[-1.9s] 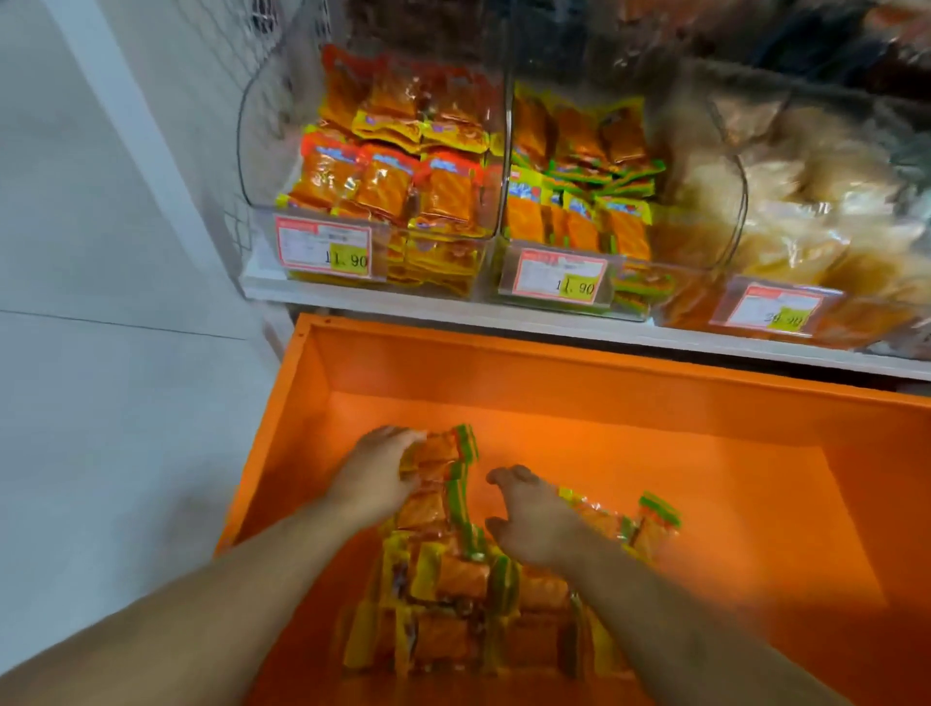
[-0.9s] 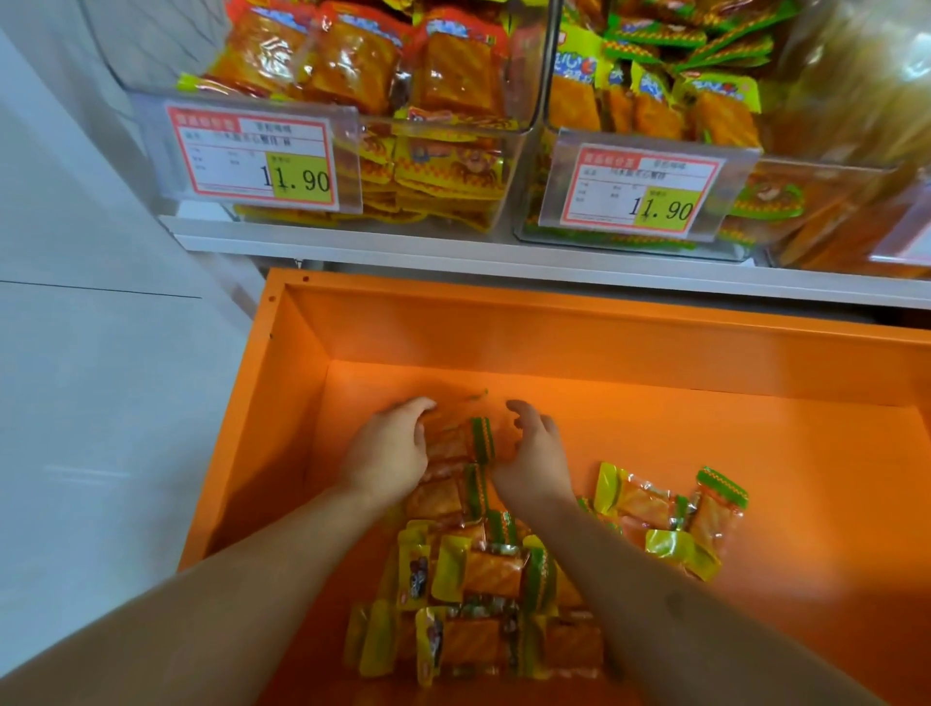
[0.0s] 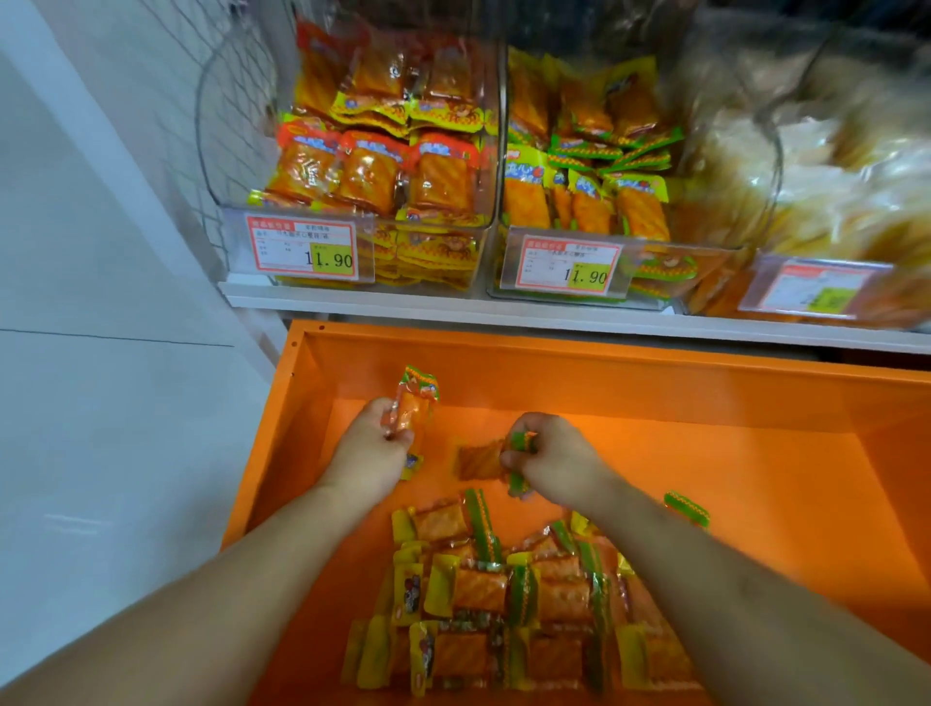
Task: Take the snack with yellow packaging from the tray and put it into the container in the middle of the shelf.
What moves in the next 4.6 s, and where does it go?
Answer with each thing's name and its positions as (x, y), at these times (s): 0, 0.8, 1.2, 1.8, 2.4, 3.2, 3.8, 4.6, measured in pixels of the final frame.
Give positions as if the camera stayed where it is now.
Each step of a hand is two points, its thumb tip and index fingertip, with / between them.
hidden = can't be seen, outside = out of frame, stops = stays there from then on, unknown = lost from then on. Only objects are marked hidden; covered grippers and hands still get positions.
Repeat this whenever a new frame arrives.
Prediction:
yellow-green snack packet: (410, 409) (473, 469) (554, 445) (521, 468) (508, 409) (612, 132) hidden hidden
yellow-green snack packet: (484, 461) (539, 512) (553, 553) (548, 371) (581, 322) (649, 86) (534, 177) (540, 190)
left hand: (410, 428)/(410, 403) (483, 558)/(502, 500) (532, 506)/(548, 439) (562, 329)/(499, 285) (573, 366)/(546, 242) (505, 195)/(501, 64) (498, 227)/(512, 107) (458, 461)/(471, 443)
right hand: (508, 459)/(510, 455) (655, 437)/(653, 463) (577, 475)/(562, 397) (552, 415)/(600, 387) (565, 359)/(565, 348) (640, 100)/(658, 129) (526, 189)/(567, 198) (586, 490)/(577, 476)

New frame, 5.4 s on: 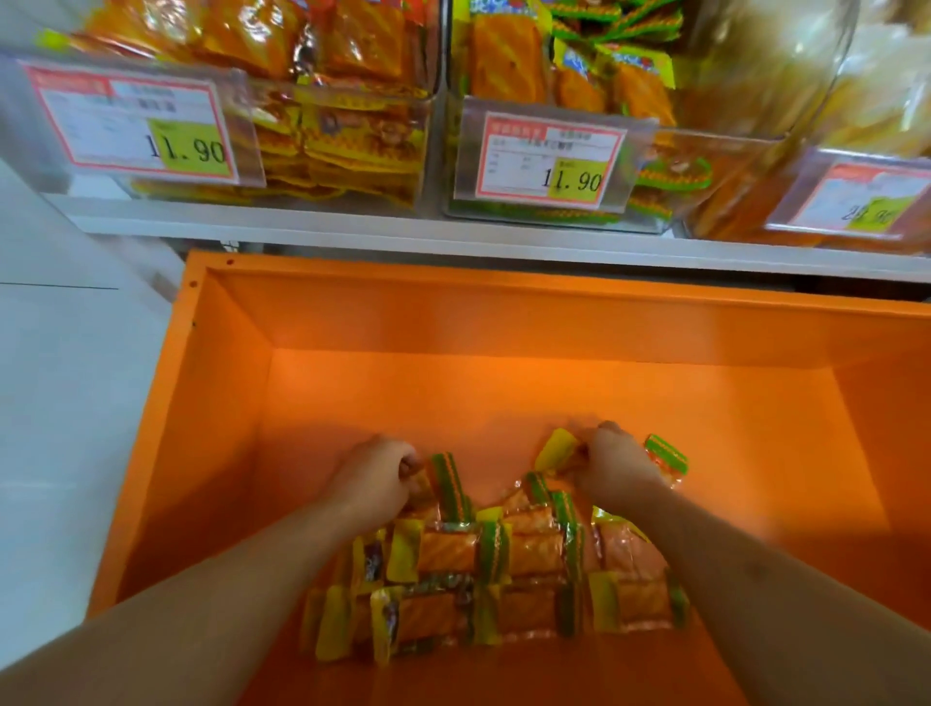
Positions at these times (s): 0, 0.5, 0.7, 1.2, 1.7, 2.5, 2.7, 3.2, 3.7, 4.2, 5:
yellow-green snack packet: (423, 488) (426, 432) hidden hidden hidden hidden hidden hidden (639, 285) outside (664, 79)
yellow-green snack packet: (573, 456) (626, 456) hidden hidden hidden hidden hidden hidden hidden hidden outside
left hand: (414, 487)/(417, 478) (434, 366)/(423, 367) (443, 374)/(448, 360) (392, 380)/(443, 329) (469, 331)/(501, 271) (436, 281)/(410, 224) (532, 353)/(549, 240) (612, 324)/(558, 194) (525, 322)/(586, 230) (679, 14)/(627, 36) (688, 53)/(622, 74)
right hand: (567, 477)/(568, 445) (566, 386)/(566, 383) (643, 410)/(618, 368) (738, 339)/(747, 250) (571, 441)/(502, 212) (803, 200)/(772, 207) (574, 309)/(552, 145) (621, 269)/(599, 107) (612, 308)/(664, 193) (887, 50)/outside (891, 117)/outside

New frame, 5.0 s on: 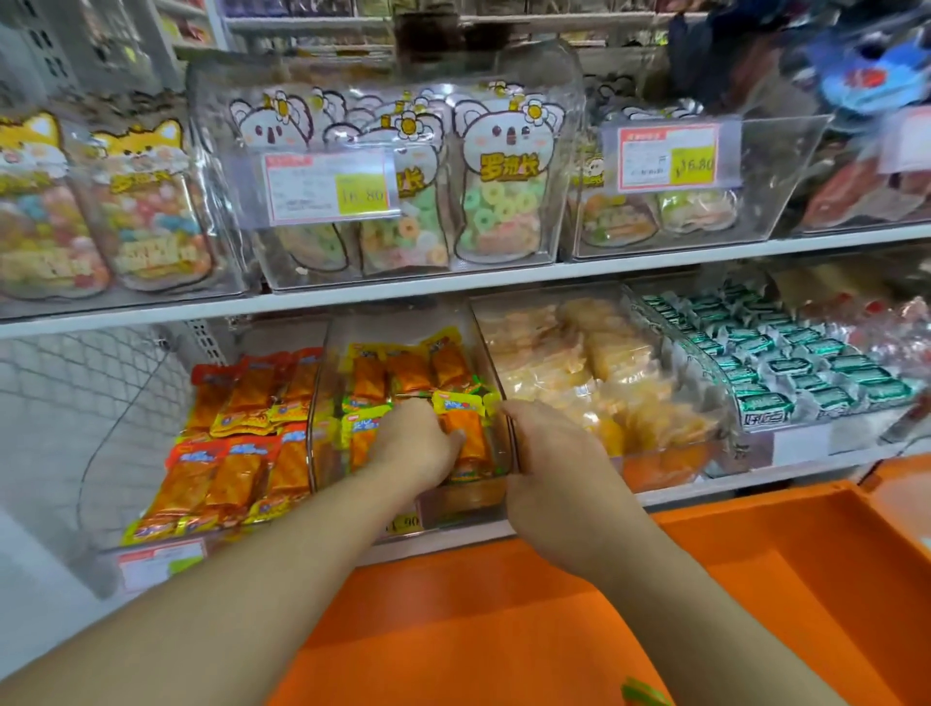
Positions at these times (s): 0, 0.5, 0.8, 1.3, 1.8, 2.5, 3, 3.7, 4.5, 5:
yellow-green snack packet: hidden hidden hidden outside outside outside outside outside outside (350, 684)
yellow-green snack packet: outside outside outside outside outside outside outside (485, 635) (424, 664) (423, 634)
left hand: (464, 427)/(437, 440) (452, 441)/(442, 427) (445, 523)/(444, 497) outside outside outside outside (284, 673)/(284, 683) outside/(359, 693) outside/(300, 677)
right hand: (511, 484)/(487, 431) (522, 481)/(489, 430) (526, 502)/(501, 483) outside/(609, 671) outside/(623, 687) outside outside (469, 685)/(472, 682) (349, 676)/(341, 603) outside/(343, 662)

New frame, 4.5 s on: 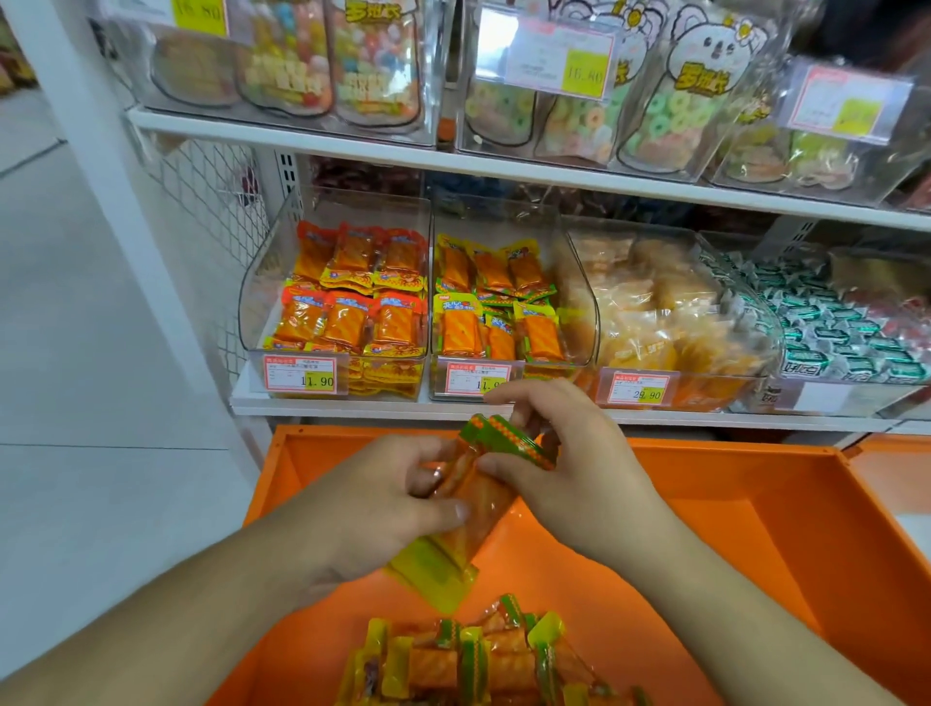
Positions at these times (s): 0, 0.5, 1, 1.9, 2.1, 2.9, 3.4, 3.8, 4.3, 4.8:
yellow-green snack packet: (454, 502) (458, 481) (438, 428) (482, 346) (501, 293) (492, 330) stops
yellow-green snack packet: (482, 498) (489, 479) (454, 476) (506, 378) (520, 314) hidden hidden hidden hidden hidden
left hand: (469, 517)/(494, 472) (459, 496)/(456, 451) (435, 430)/(448, 429) (493, 340)/(480, 322) (516, 286)/(499, 270) (507, 321)/(479, 287) (520, 323)/(515, 300) (454, 549)/(463, 533) (440, 665)/(433, 634) (424, 649)/(418, 638)
right hand: (488, 459)/(490, 409) (489, 475)/(498, 442) (476, 509)/(446, 467) (521, 364)/(534, 335) (586, 356)/(583, 314) (599, 358)/(597, 306) (595, 357)/(595, 313) (549, 513)/(544, 472) (547, 656)/(535, 604) (572, 638)/(566, 624)

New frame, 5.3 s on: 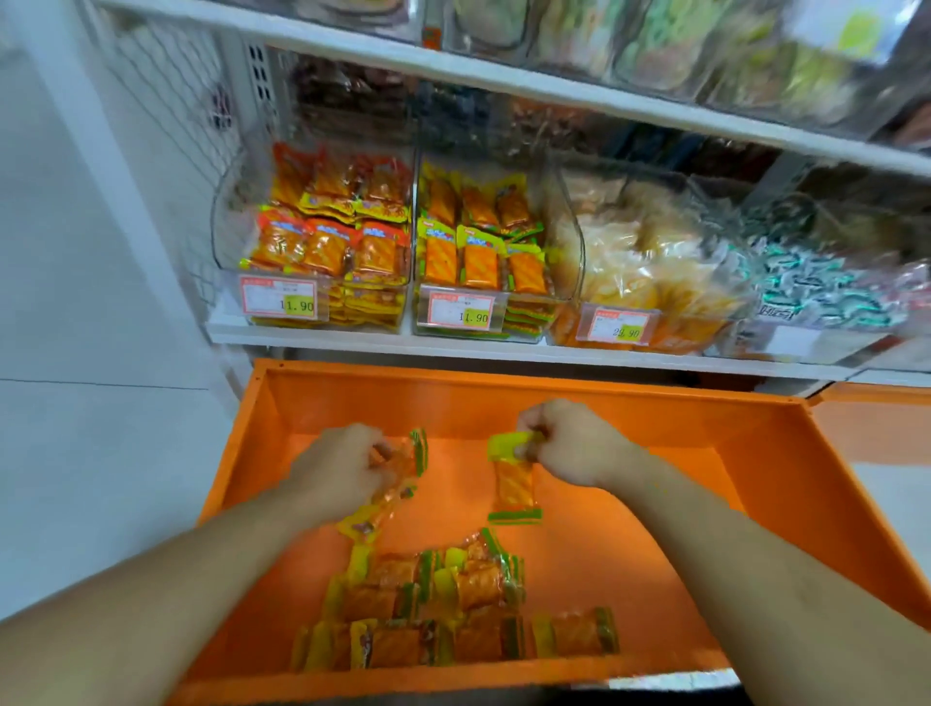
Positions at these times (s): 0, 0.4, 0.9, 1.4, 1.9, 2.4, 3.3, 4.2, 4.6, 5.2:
yellow-green snack packet: (394, 461) (412, 410) (407, 350) (416, 317) (427, 295) (447, 295) (396, 332) (449, 306) (463, 210) hidden
yellow-green snack packet: (512, 477) (507, 399) (528, 301) (435, 315) (452, 337) (466, 358) (473, 325) (456, 298) (473, 191) (443, 178)
yellow-green snack packet: (378, 511) (378, 492) stops
left hand: (395, 471)/(394, 454) (412, 401)/(415, 386) (407, 402)/(413, 335) (402, 376)/(417, 310) (409, 359)/(418, 301) (398, 314)/(417, 288) (388, 316)/(404, 325) (454, 261)/(458, 281) (418, 287)/(422, 229) (393, 295)/(408, 233)
right hand: (521, 451)/(528, 452) (549, 361)/(542, 374) (571, 279)/(557, 287) (417, 407)/(406, 337) (478, 341)/(542, 279) (497, 345)/(501, 331) (505, 330)/(501, 331) (458, 318)/(465, 325) (473, 189)/(497, 183) (442, 182)/(461, 176)

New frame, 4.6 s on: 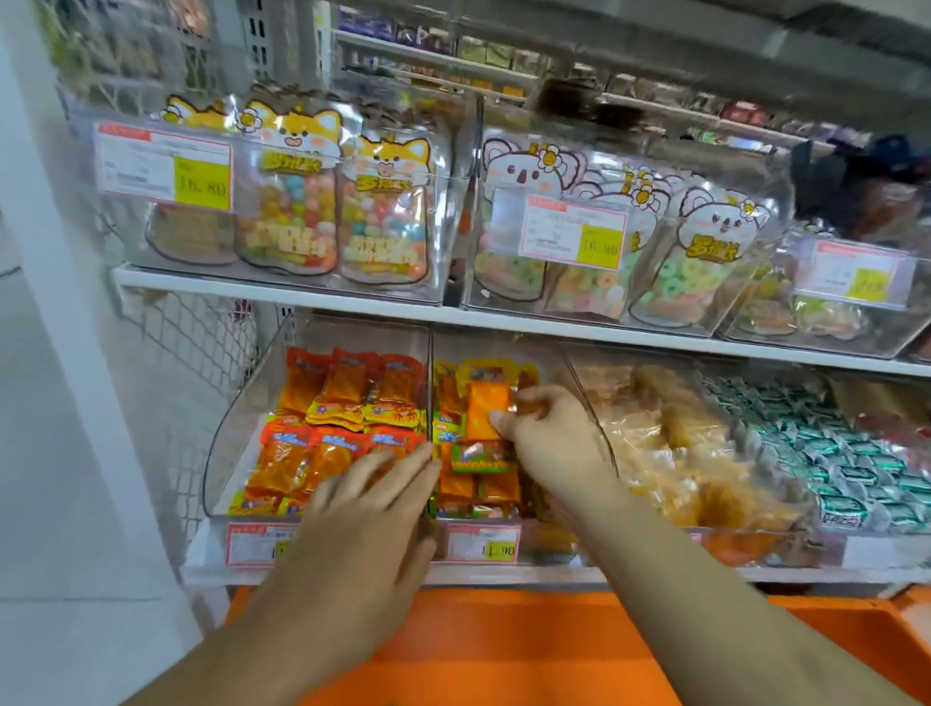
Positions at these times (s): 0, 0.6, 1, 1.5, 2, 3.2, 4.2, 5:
yellow-green snack packet: (487, 410) (454, 382) (452, 383) (450, 382) (454, 393) stops
yellow-green snack packet: outside outside outside outside outside outside outside (438, 641)
yellow-green snack packet: hidden hidden hidden hidden hidden outside (541, 699) (494, 689)
left hand: (433, 543)/(437, 465) (404, 548)/(422, 468) (409, 568)/(433, 466) (410, 561)/(434, 465) (438, 560)/(455, 482) outside outside/(435, 705) (416, 617)/(441, 613)
right hand: (488, 411)/(511, 400) (453, 388)/(471, 378) (455, 391)/(465, 362) (454, 382)/(460, 360) (492, 431)/(487, 408) outside (581, 693)/(579, 685) outside/(466, 694)

